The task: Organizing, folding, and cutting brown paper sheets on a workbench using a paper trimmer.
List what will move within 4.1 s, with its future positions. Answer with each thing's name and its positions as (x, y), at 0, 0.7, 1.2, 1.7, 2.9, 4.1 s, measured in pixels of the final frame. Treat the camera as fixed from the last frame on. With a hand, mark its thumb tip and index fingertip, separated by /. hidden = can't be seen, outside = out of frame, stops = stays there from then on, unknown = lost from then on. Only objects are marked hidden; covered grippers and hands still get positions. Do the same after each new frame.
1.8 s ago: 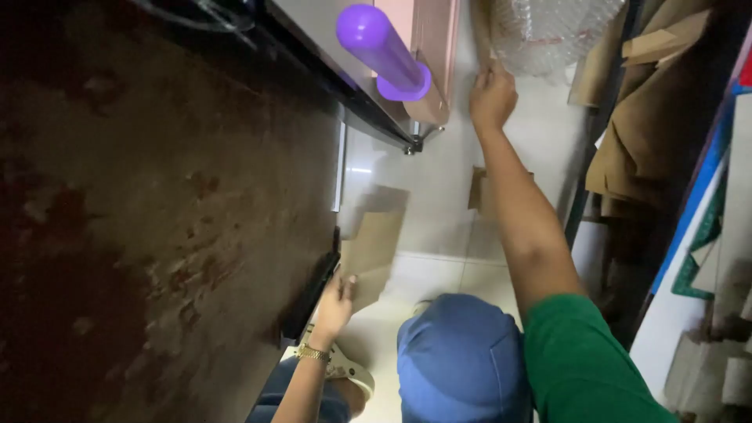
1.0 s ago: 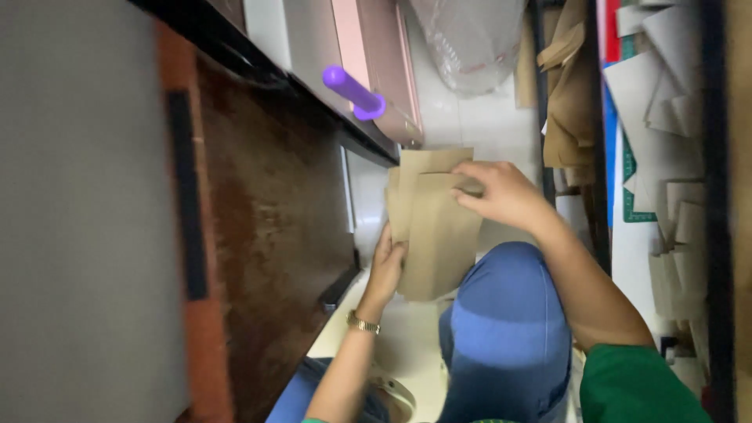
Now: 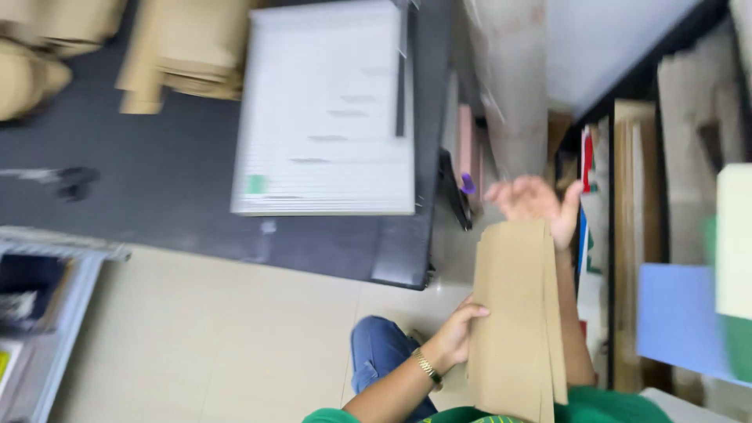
bunch of long brown paper sheets: (517, 317) (294, 294) (210, 117) (289, 58) outside hidden
thick stack of curled brown paper: (202, 41) (202, 41) (202, 41) outside outside outside
left hand: (489, 314)/(501, 292) (247, 320)/(245, 269) (199, 135)/(191, 120) outside outside/(211, 7) outside
right hand: (580, 185)/(520, 188) (271, 125)/(256, 112) (216, 114)/(220, 80) (283, 68)/(307, 58) (275, 2)/outside (292, 52)/(309, 40)

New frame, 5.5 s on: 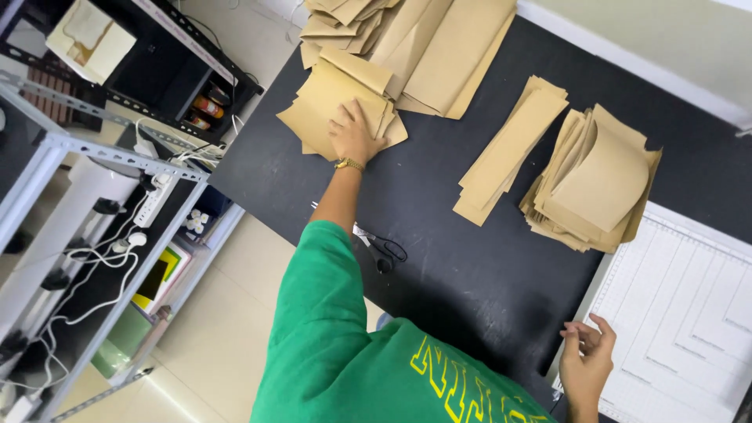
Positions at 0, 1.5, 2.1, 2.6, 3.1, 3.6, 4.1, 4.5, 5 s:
uneven stack of small brown sheets: (329, 112) (438, 260) (476, 298) stops
large square brown sheet: hidden hidden (468, 304) (509, 346) (619, 371) (635, 384) stops
small tan paper sheets: hidden hidden hidden hidden (471, 306) (463, 309) (458, 314) (391, 345) (376, 336)
left hand: (389, 141)/(352, 98) (442, 306)/(449, 281) (434, 285)/(438, 275) (471, 374)/(477, 370) (460, 318)/(470, 281) (469, 298)/(484, 286) (455, 293)/(465, 279) (373, 310)/(379, 307) (367, 334)/(362, 322)
right hand: (575, 330)/(591, 317) (558, 312)/(545, 302) (498, 321)/(515, 305) (518, 342)/(539, 325) (654, 389)/(655, 389) (700, 411)/(736, 412) (643, 412)/(666, 411) (470, 305)/(479, 268) (464, 300)/(473, 279)

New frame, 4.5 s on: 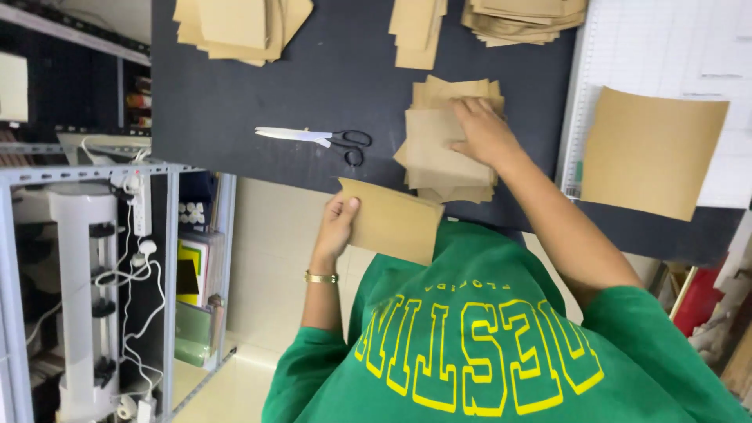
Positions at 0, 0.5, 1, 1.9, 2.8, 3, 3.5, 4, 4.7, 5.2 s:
small tan paper sheets: (391, 222) (372, 218) (401, 215) (554, 166) hidden hidden hidden hidden hidden hidden
pale square brown sheet: (447, 149) (450, 155) (452, 159) (563, 168) (650, 154) (643, 151) (659, 156) stops
rectangular brown paper sheet: hidden hidden hidden (451, 147) (451, 147) (451, 147) (451, 146) (451, 157) (536, 165) (588, 180)
left hand: (358, 196)/(365, 192) (361, 220)/(354, 212) (385, 221)/(380, 213) (534, 177)/(525, 154) (591, 165)/(590, 140) (591, 160)/(588, 132) (438, 172)/(415, 135) (430, 173)/(422, 165) (497, 181)/(483, 166) (556, 157)/(530, 155)
right hand: (453, 148)/(448, 103) (450, 149)/(450, 123) (481, 129)/(466, 102) (600, 197)/(643, 156) (665, 123)/(651, 104) (657, 119)/(651, 93) (611, 144)/(607, 129) (557, 169)/(564, 142) (580, 170)/(575, 171) (635, 188)/(639, 190)

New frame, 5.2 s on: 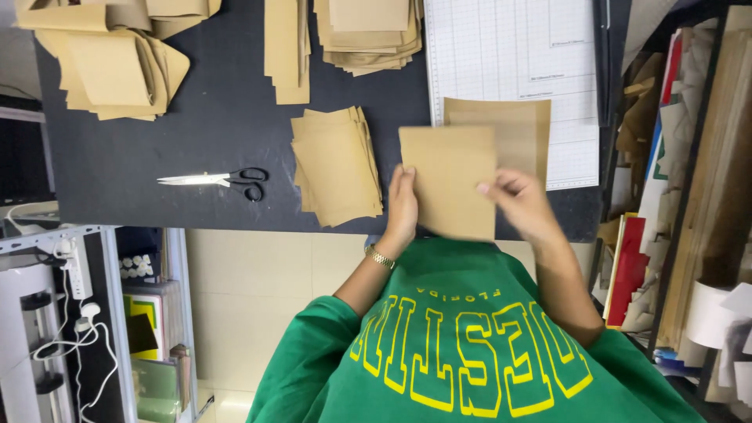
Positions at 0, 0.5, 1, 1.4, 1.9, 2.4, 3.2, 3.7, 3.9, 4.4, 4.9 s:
rectangular brown paper sheet: (449, 182) (493, 157) (492, 156) (492, 156) (492, 156) (492, 156) (492, 156) (492, 156) hidden hidden hidden
few small brown paper sheets: hidden hidden (332, 167) (336, 172) (338, 190) (347, 213) (331, 227) (430, 211) (495, 172) (489, 150) (484, 154)
left hand: (411, 168)/(402, 167) (462, 158)/(462, 127) (329, 180)/(296, 147) (337, 189)/(321, 136) (334, 188)/(323, 148) (340, 209)/(335, 178) (285, 196)/(311, 172) (375, 192)/(383, 202) (424, 198)/(429, 187) (353, 187)/(345, 171) (337, 179)/(329, 124)
right hand: (475, 186)/(480, 187) (513, 155)/(525, 138) (438, 172)/(436, 161) (381, 214)/(375, 206) (391, 207)/(386, 198) (372, 233)/(380, 224) (351, 215)/(354, 203) (471, 192)/(471, 183) (521, 148)/(510, 132) (491, 127)/(486, 108) (479, 134)/(475, 122)

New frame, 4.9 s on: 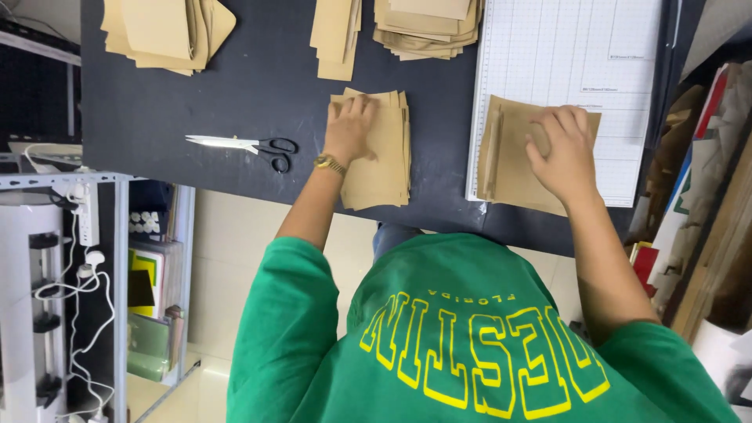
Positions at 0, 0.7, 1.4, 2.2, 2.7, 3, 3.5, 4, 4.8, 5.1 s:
few rectangular brown paper sheets: (371, 153) (366, 161) (460, 139) (472, 146) (477, 137) (470, 138) (475, 129) (536, 157) (547, 150) (544, 148)
left hand: (372, 162)/(374, 105) (357, 138)/(361, 111) (415, 129)/(410, 112) (432, 158)/(431, 145) (430, 166)/(426, 154) (427, 174)/(418, 163) (438, 160)/(430, 151) (485, 159)/(470, 146) (521, 138)/(529, 126) (509, 148)/(500, 133)
right hand: (531, 137)/(531, 124) (544, 156)/(544, 144) (495, 142)/(516, 117) (543, 143)/(541, 145) (556, 140)/(556, 146) (532, 144)/(544, 126) (504, 163)/(511, 163) (565, 167)/(574, 152) (557, 150)/(564, 145) (559, 159)/(577, 141)

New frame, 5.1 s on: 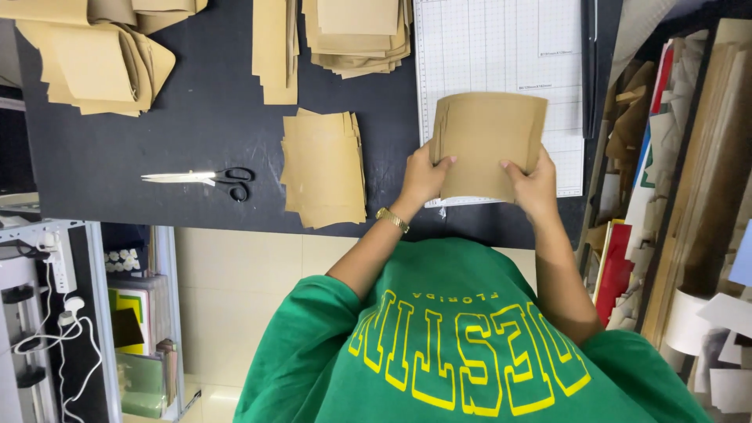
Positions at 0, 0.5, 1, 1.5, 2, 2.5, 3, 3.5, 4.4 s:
few square brown paper sheets: hidden hidden (333, 171) (332, 182) (333, 167) (419, 188) (487, 160) (482, 154) (474, 155)
left hand: (453, 155)/(445, 140) (345, 163)/(341, 134) (331, 175)/(336, 126) (327, 173)/(327, 133) (316, 152)/(314, 147) (393, 169)/(391, 185) (460, 134)/(452, 118) (471, 189)/(482, 162) (312, 176)/(303, 168)
right hand: (502, 159)/(517, 141) (511, 158)/(539, 131) (451, 168)/(458, 149) (419, 191)/(421, 178) (360, 170)/(391, 139) (421, 195)/(444, 162) (513, 188)/(510, 186) (499, 190)/(539, 175) (348, 169)/(358, 152)

